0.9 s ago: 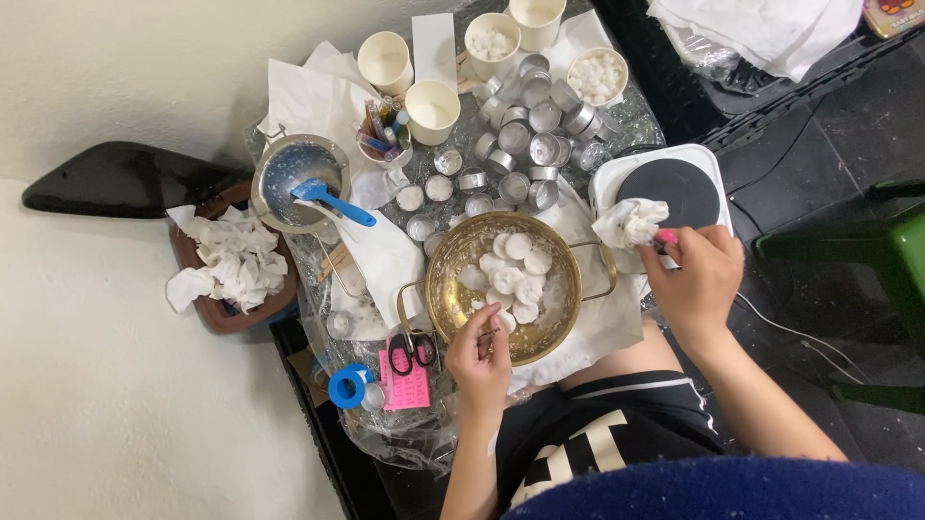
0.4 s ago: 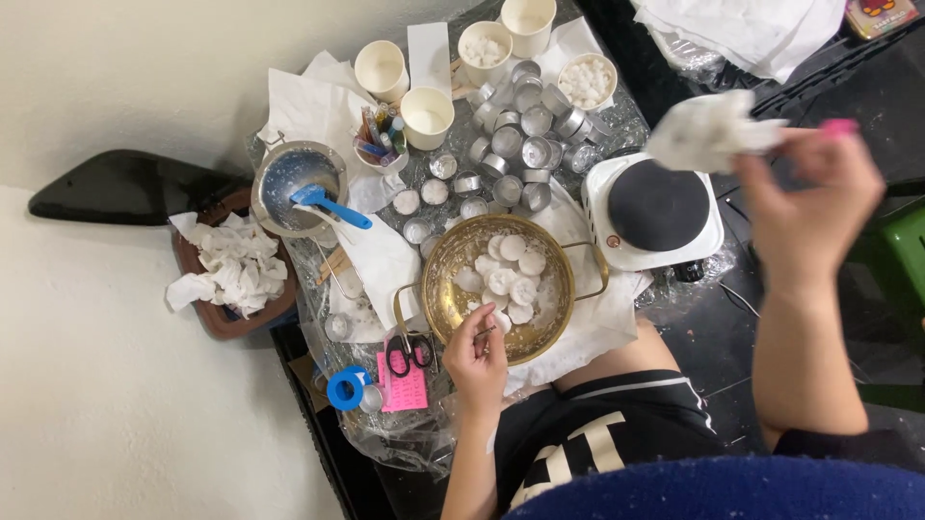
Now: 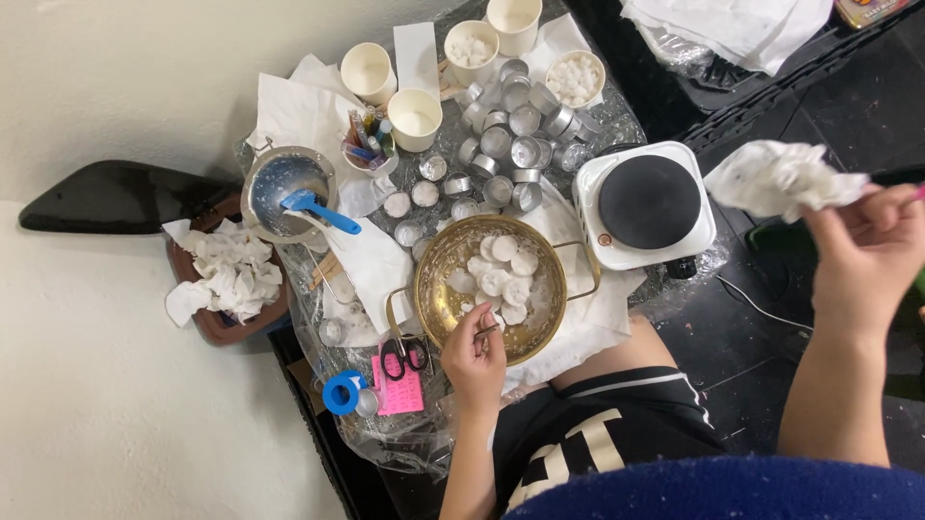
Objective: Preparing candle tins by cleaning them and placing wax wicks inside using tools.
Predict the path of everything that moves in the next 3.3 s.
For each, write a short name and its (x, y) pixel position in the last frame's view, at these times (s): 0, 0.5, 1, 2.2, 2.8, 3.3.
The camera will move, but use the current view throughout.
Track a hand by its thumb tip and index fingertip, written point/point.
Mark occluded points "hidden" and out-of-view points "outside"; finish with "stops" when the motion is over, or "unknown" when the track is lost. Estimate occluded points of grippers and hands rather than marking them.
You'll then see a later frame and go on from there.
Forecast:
crumpled white tissue: (781, 179) (659, 233) (604, 195) (804, 126) (764, 144) (769, 17)
pink-tipped tool: (876, 191) (706, 255) (625, 216) (840, 203) (844, 133) outside
right hand: (808, 205)/(850, 217) (671, 262)/(703, 272) (617, 219)/(641, 221) (824, 150)/(841, 139) (779, 173)/(822, 173) (763, 42)/(796, 21)

